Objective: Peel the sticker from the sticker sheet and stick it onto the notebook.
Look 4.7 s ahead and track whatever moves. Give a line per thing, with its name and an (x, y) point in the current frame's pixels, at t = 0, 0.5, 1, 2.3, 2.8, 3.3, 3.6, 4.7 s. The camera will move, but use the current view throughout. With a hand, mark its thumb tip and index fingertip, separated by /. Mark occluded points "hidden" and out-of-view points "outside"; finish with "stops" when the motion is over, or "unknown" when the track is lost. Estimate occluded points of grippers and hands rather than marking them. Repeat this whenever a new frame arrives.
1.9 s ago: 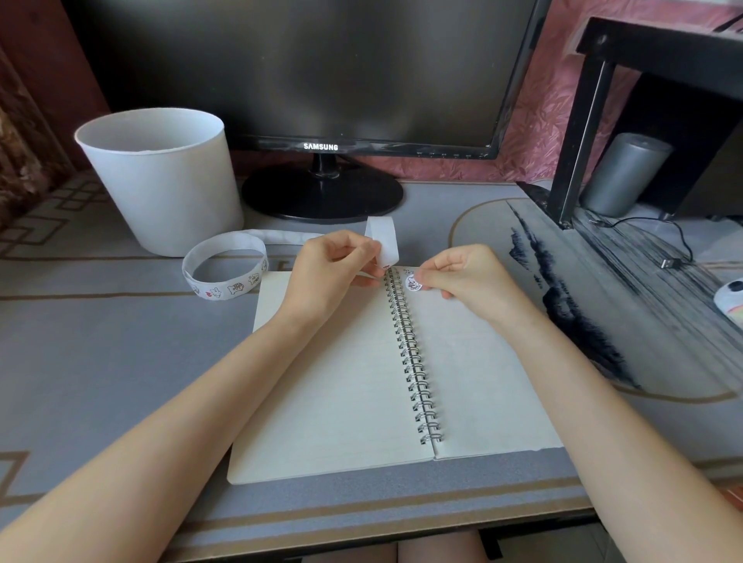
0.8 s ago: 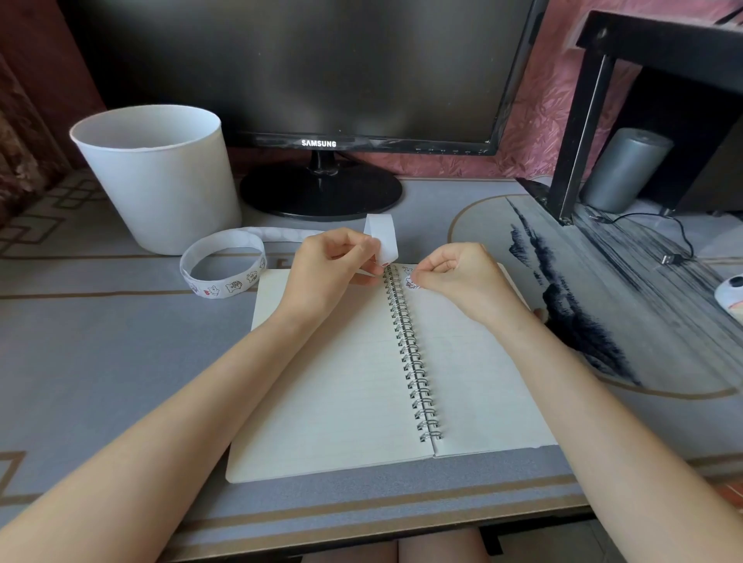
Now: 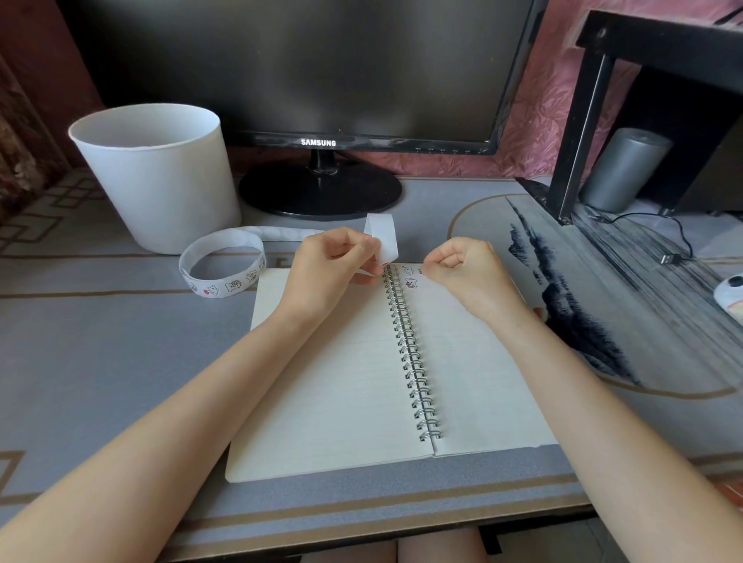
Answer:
round cartoon sticker with red heart: hidden hidden hidden (395, 259) (422, 237) (428, 278) stops
right hand: (422, 263)/(424, 264) (404, 273)/(420, 269) (397, 252)/(402, 241) (401, 256)/(400, 253) (428, 237)/(431, 234) (429, 272)/(430, 274) (428, 274)/(428, 274) (427, 275)/(439, 263)

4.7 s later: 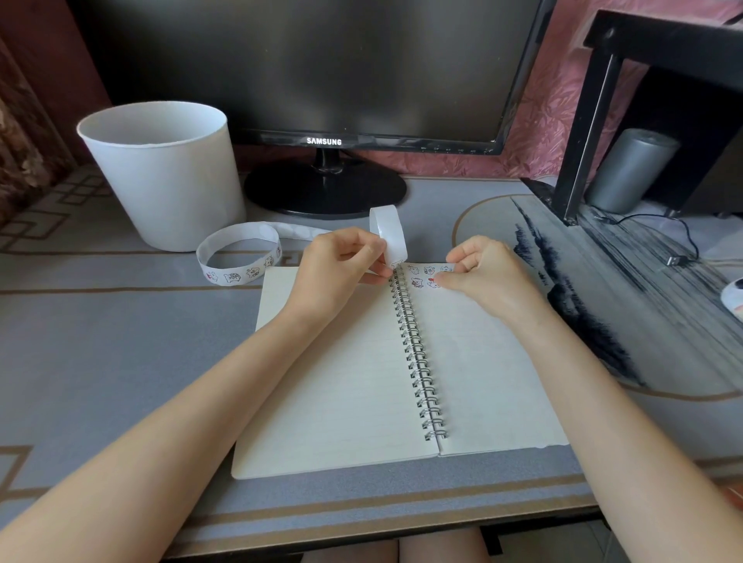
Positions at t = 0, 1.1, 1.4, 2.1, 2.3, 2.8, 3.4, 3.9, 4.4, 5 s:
round cartoon sticker: hidden hidden hidden (403, 247) (404, 246) (402, 249) (401, 255) (446, 248) (451, 278) (449, 281)
left hand: (376, 243)/(386, 260) (377, 243)/(384, 258) (377, 239)/(385, 257) (393, 246)/(397, 252) (394, 247)/(399, 253) (397, 248)/(404, 255) (390, 239)/(396, 254) (382, 235)/(385, 252) stops
right hand: (432, 275)/(444, 262) (427, 282)/(440, 267) (431, 258)/(438, 254) (407, 247)/(409, 233) (406, 247)/(406, 237) (407, 249)/(407, 243) (404, 259)/(408, 255) (448, 247)/(450, 248) (449, 273)/(452, 273) (448, 276)/(451, 275)

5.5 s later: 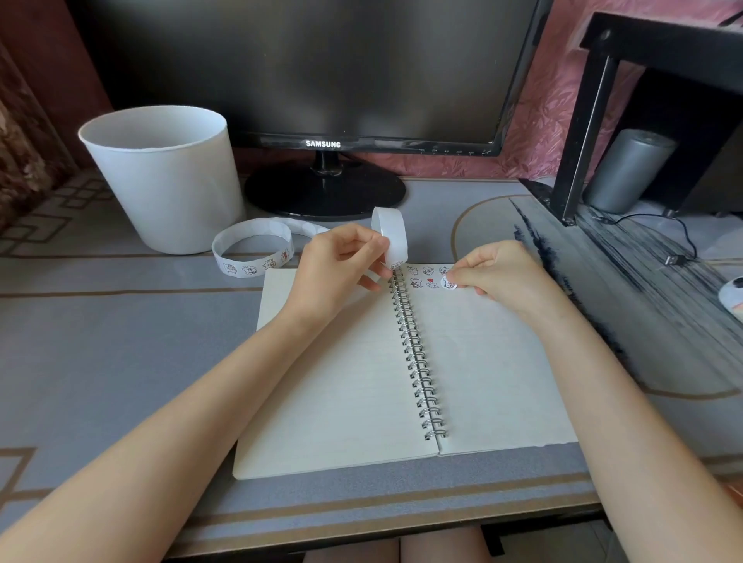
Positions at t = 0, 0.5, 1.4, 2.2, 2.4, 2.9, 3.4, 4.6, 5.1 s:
round cartoon sticker: hidden hidden hidden (395, 258) (397, 259) (404, 246) (404, 257) (467, 275) (465, 281)
left hand: (383, 240)/(386, 254) (384, 240)/(386, 255) (384, 240)/(387, 256) (381, 231)/(385, 247) (380, 230)/(385, 245) (400, 251)/(402, 250) (396, 246)/(403, 254) (382, 238)/(388, 257) (382, 237)/(388, 258)
right hand: (444, 278)/(449, 278) (442, 277)/(454, 270) (435, 276)/(457, 264) (418, 246)/(418, 237) (402, 261)/(409, 241) (410, 247)/(411, 237) (409, 251)/(407, 244) (468, 271)/(468, 273) (463, 275)/(466, 276)

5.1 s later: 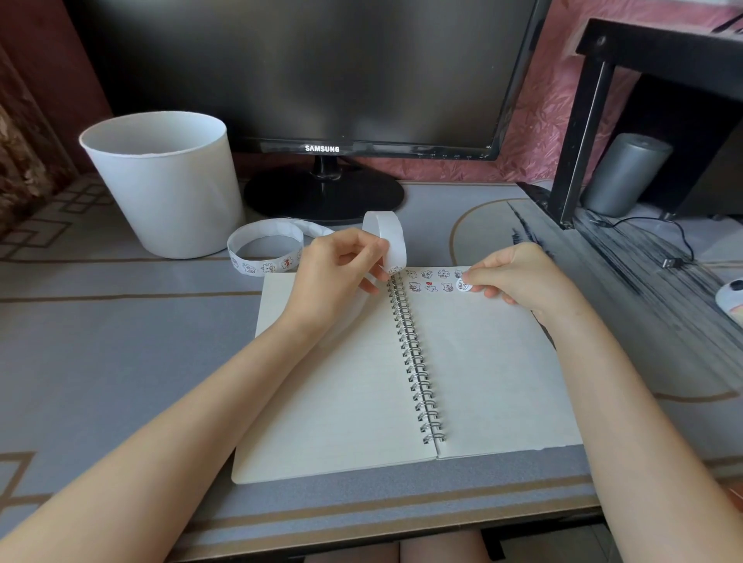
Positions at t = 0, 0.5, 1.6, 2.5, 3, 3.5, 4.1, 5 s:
left hand: (381, 241)/(386, 261) (380, 241)/(387, 261) (382, 242)/(388, 263) (382, 243)/(387, 263) (382, 243)/(387, 263) (383, 242)/(387, 263) (384, 235)/(390, 256) (399, 258)/(404, 263)
right hand: (462, 278)/(465, 279) (462, 278)/(465, 281) (459, 285)/(467, 281) (461, 286)/(474, 276) (465, 274)/(478, 275) (453, 273)/(476, 279) (407, 263)/(421, 245) (410, 264)/(413, 256)

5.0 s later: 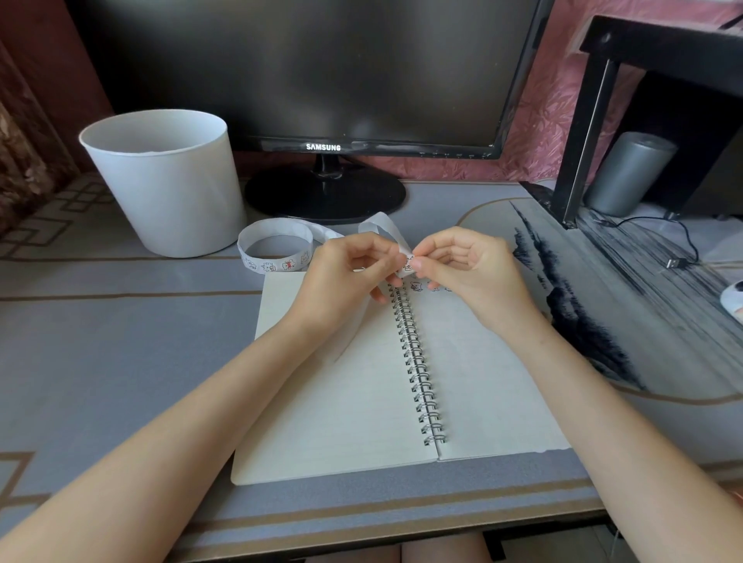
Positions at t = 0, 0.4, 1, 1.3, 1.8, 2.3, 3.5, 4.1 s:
round cartoon sticker: (407, 262) (406, 269) (473, 271) (484, 281) stops
left hand: (401, 257)/(405, 263) (396, 253)/(401, 266) (388, 249)/(394, 265) stops
right hand: (411, 264)/(414, 256) (409, 268)/(414, 262) (473, 260)/(473, 264) (483, 272)/(483, 273) (482, 275)/(481, 275) (481, 275)/(480, 275) (488, 274)/(488, 271) (482, 269)/(489, 268)

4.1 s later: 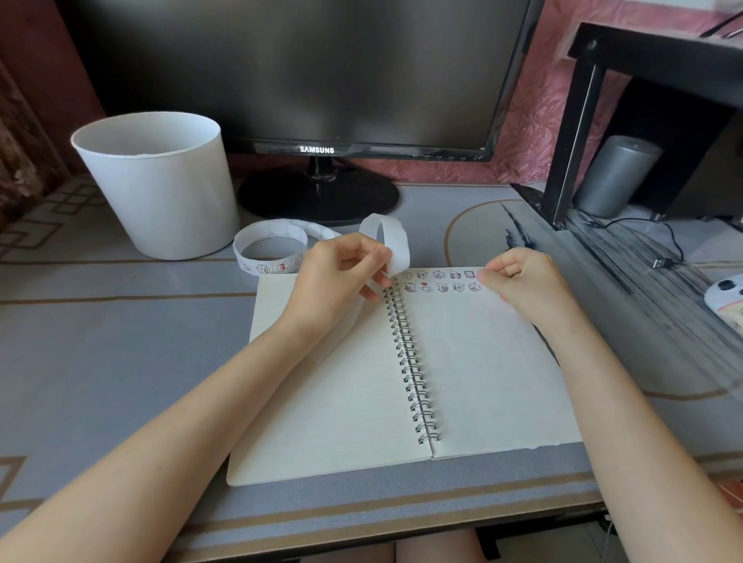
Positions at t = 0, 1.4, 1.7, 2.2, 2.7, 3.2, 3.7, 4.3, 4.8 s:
round cartoon sticker with red mark: hidden (413, 258) (413, 260) (410, 269) (410, 272) (480, 265) (492, 284) stops
left hand: (381, 249)/(388, 267) (403, 253)/(408, 263) (403, 259)/(412, 264) (399, 256)/(407, 268) (391, 252)/(397, 268) (386, 252)/(389, 270) stops
right hand: (474, 270)/(481, 269) (418, 256)/(424, 247) (417, 258)/(416, 250) (413, 263)/(415, 258) (408, 273)/(412, 268) (481, 259)/(480, 260) (492, 275)/(490, 277) stops

